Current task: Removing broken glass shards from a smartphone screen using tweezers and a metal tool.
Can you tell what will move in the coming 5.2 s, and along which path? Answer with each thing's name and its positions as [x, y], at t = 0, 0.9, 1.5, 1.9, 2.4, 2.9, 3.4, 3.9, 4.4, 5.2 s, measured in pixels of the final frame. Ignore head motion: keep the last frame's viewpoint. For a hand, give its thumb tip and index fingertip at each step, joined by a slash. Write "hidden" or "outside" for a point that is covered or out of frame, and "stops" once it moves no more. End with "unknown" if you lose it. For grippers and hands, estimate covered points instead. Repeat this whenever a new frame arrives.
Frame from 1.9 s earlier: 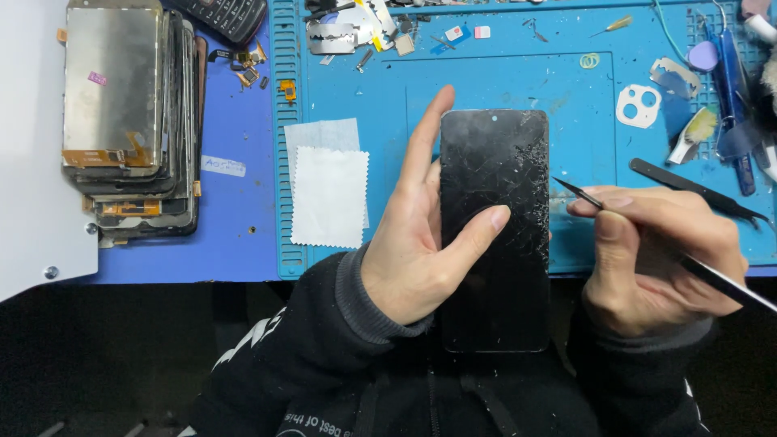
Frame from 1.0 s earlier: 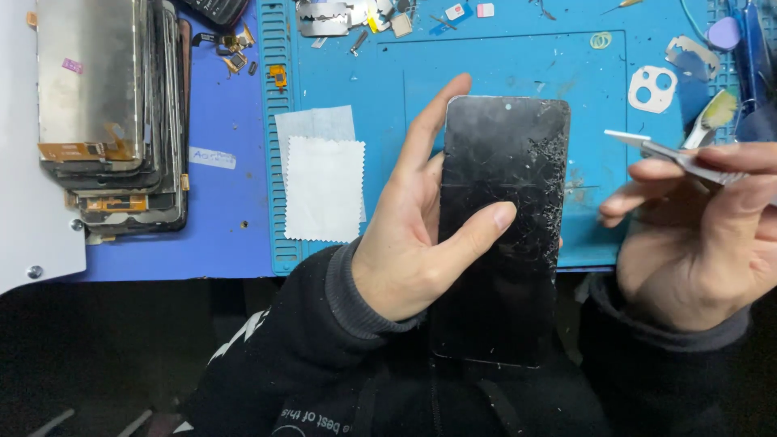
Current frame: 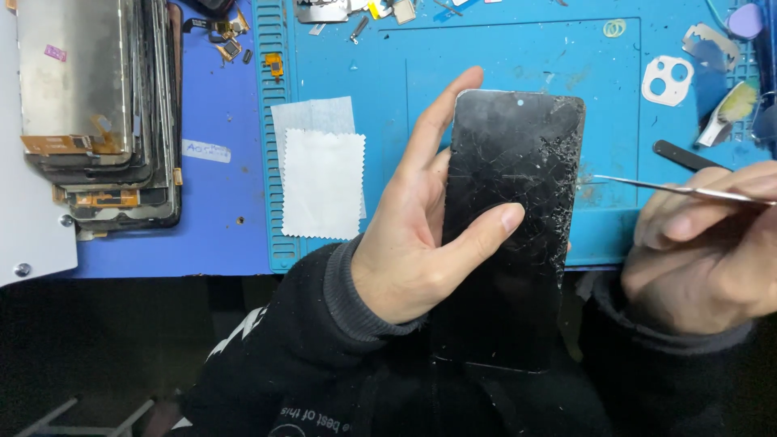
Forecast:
cracked black smartphone screen: [505, 228] [509, 226] [505, 222] [503, 225] [502, 239] [500, 254] [505, 249] [502, 239] [505, 230] [500, 240]
metal scalpel: [704, 193] [681, 204] [679, 204] [683, 190] [687, 182] [694, 180] [696, 177] [691, 186] [692, 194] [690, 175]
left hand: [515, 218]/[469, 86] [513, 215]/[463, 84] [511, 210]/[458, 76] [506, 206]/[459, 75] [511, 213]/[467, 80] [515, 224]/[489, 95] [519, 217]/[486, 94] [511, 208]/[470, 80] [516, 217]/[474, 85] [511, 214]/[466, 80]
right hand: [771, 206]/[720, 194] outside/[702, 215] outside/[725, 186] outside/[773, 190] [769, 171]/[691, 206] [755, 149]/[691, 202] [746, 152]/[688, 203] outside/[701, 204] outside/[700, 209] [745, 168]/[682, 197]

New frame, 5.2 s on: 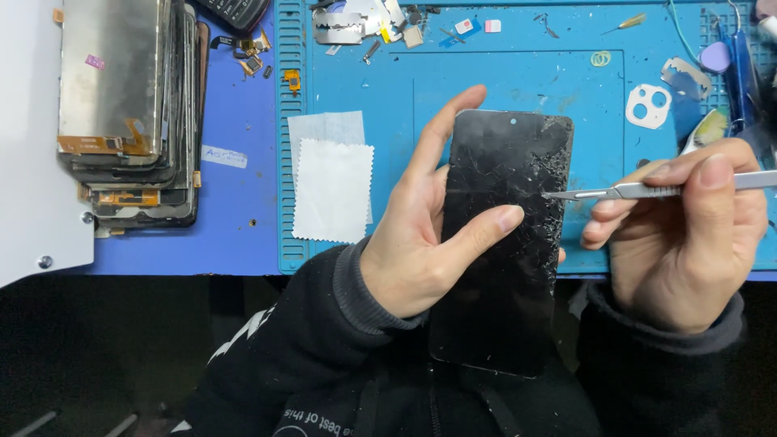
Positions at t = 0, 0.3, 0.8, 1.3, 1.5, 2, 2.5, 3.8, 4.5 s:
cracked black smartphone screen: [501, 240] [501, 246] [520, 241] [521, 253] [514, 238] [500, 235] [493, 232] stops
metal scalpel: [670, 188] [669, 188] [688, 194] [689, 202] [686, 195] [672, 199] [664, 196] [642, 234] [700, 208]
left hand: [511, 215]/[472, 98] [510, 215]/[475, 90] [528, 202]/[479, 83] [535, 210]/[501, 78] [526, 204]/[497, 80] [506, 213]/[480, 91] [500, 209]/[472, 87] [496, 206]/[466, 86] [502, 205]/[468, 82]
right hand: [717, 182]/[664, 208] [705, 187]/[660, 198] [704, 181]/[672, 172] [668, 189]/[661, 181] [662, 181]/[658, 181] [657, 184]/[654, 195] [647, 190]/[640, 194] [603, 220]/[622, 214] [683, 207]/[688, 199]

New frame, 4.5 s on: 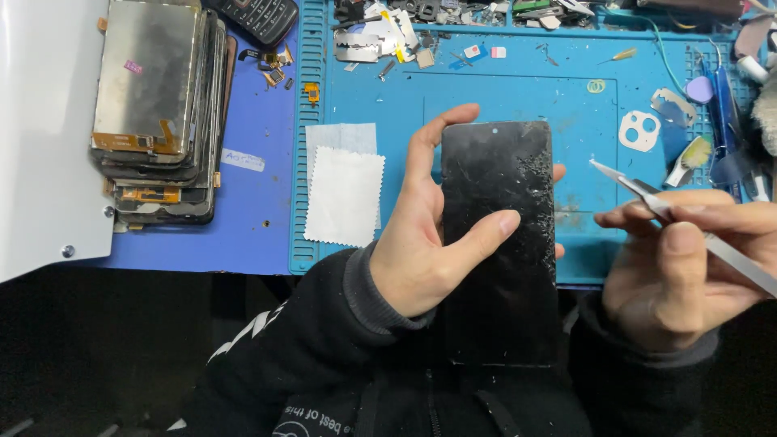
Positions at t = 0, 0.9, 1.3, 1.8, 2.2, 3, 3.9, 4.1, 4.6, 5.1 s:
cracked black smartphone screen: [499, 243] [503, 240] [501, 238] [500, 238] [503, 248] [503, 252] [507, 260] [502, 258] [504, 255] [506, 263]
metal scalpel: [692, 231] [614, 259] [672, 225] [671, 202] [708, 227] [661, 220] [664, 214] [671, 217] [660, 222] [664, 215]
left hand: [510, 220]/[479, 108] [511, 212]/[473, 111] [512, 217]/[475, 104] [513, 218]/[476, 105] [510, 226]/[477, 108] [516, 233]/[482, 112] [521, 238]/[491, 114] [515, 235]/[486, 114] [517, 234]/[486, 118] [522, 243]/[494, 127]
right hand: [677, 228]/[681, 222] [557, 209]/[560, 190] [621, 206]/[611, 178] [639, 190]/[608, 182] [734, 210]/[689, 204] [667, 203]/[666, 207] [661, 201]/[654, 217] [665, 207]/[655, 226] [654, 209]/[658, 213] [667, 202]/[651, 220]

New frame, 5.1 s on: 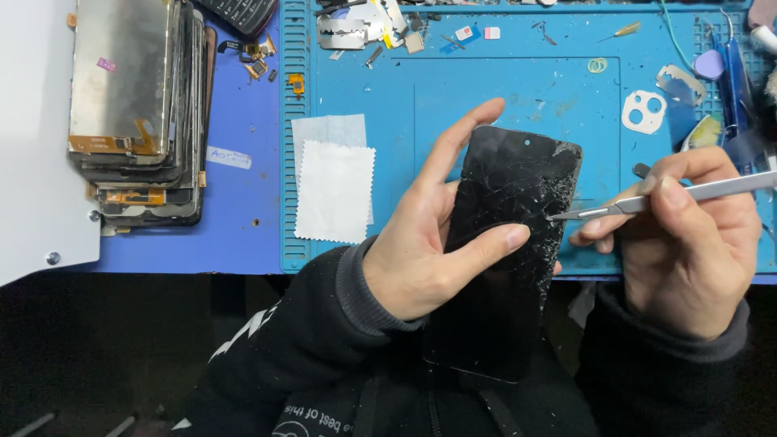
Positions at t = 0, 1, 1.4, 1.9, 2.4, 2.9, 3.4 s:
cracked black smartphone screen: [501, 254] [501, 247] [504, 245] [504, 241] [506, 238] [499, 219] [501, 207]
metal scalpel: [674, 197] [676, 205] [683, 198] [683, 209] [684, 207] [662, 234] [647, 231]
left hand: [518, 233]/[488, 109] [517, 228]/[483, 100] [520, 226]/[484, 106] [505, 211]/[475, 95] [508, 213]/[473, 105] [490, 194]/[442, 90] [488, 188]/[432, 89]
right hand: [677, 183]/[659, 202] [683, 191]/[673, 209] [686, 183]/[666, 205] [681, 197]/[681, 203] [683, 192]/[687, 190] [667, 222]/[673, 217] [628, 222]/[632, 225]

